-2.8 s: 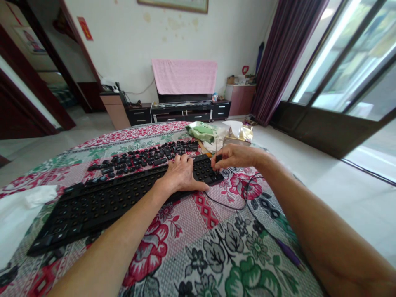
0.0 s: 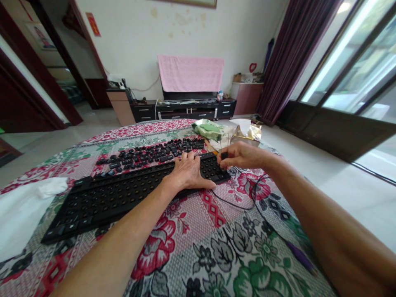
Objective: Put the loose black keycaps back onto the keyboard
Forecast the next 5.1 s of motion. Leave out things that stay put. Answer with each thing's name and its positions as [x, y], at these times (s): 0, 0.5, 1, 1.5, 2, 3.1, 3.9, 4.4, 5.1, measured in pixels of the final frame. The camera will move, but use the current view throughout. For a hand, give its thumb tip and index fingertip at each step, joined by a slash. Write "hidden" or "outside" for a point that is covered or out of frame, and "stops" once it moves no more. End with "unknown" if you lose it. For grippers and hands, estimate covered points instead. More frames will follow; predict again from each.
small black-handled prying tool: [223, 155] [214, 151] [215, 151] [221, 142] [221, 146] stops
black keycap: hidden hidden [202, 162] hidden hidden [192, 147] hidden hidden hidden
left hand: [216, 188]/[201, 164] [214, 184]/[204, 161] [204, 171]/[202, 164] [203, 171]/[201, 164] [211, 170]/[201, 165] [197, 151]/[195, 147] [198, 152]/[195, 150] [198, 153]/[194, 152] [197, 153]/[194, 153]
right hand: [223, 167]/[222, 168] [210, 160]/[207, 159] [209, 158]/[206, 158] [213, 148]/[213, 149] [211, 149]/[213, 150] stops

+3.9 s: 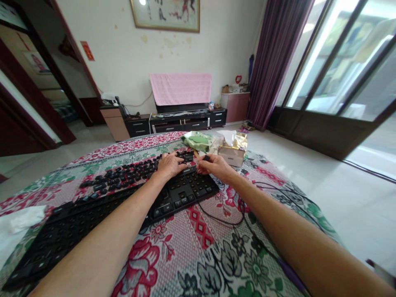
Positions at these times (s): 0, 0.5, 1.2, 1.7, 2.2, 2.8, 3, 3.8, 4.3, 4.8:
small black-handled prying tool: [206, 158] [208, 158] [208, 158] [208, 159] [207, 159] [209, 160] [207, 163] [208, 167] [224, 173] [223, 177]
left hand: [187, 165]/[184, 163] [187, 166]/[183, 165] [186, 166]/[183, 166] [185, 164]/[184, 167] [181, 189]/[172, 174] [174, 222]/[171, 178] [173, 229]/[170, 182] [186, 224]/[177, 184] stops
right hand: [198, 162]/[199, 164] [199, 162]/[200, 165] [199, 162]/[200, 166] [199, 162]/[200, 165] [199, 163]/[201, 165] [199, 162]/[201, 163] [198, 166]/[201, 168] [197, 169]/[200, 171] [215, 179]/[216, 181] [214, 184]/[214, 183]

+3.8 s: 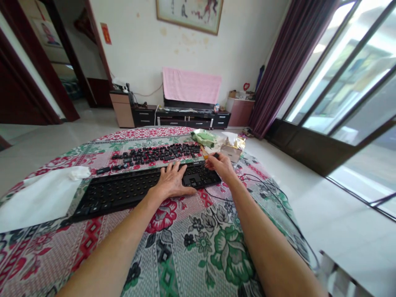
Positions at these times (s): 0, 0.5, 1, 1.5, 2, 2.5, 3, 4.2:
small black-handled prying tool: [215, 156] [226, 161] [224, 164] [225, 162] [221, 163] [221, 165] [221, 165] [215, 168]
right hand: [207, 156]/[208, 158] [219, 164]/[220, 166] [218, 168]/[217, 168] [218, 166]/[217, 166] [215, 168]/[214, 168] [215, 168]/[214, 168] [216, 172]/[214, 172] [213, 175]/[210, 177]

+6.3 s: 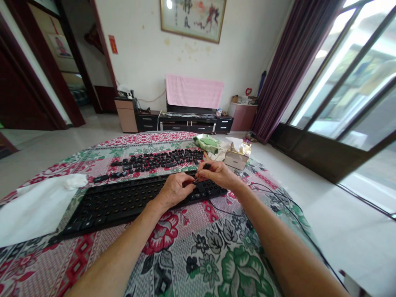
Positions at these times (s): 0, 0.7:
small black-handled prying tool: [207, 167] [214, 160]
black keycap: [194, 181] [186, 184]
left hand: [194, 185]/[196, 184] [188, 185]/[187, 186]
right hand: [199, 172]/[198, 174] [207, 164]/[207, 164]

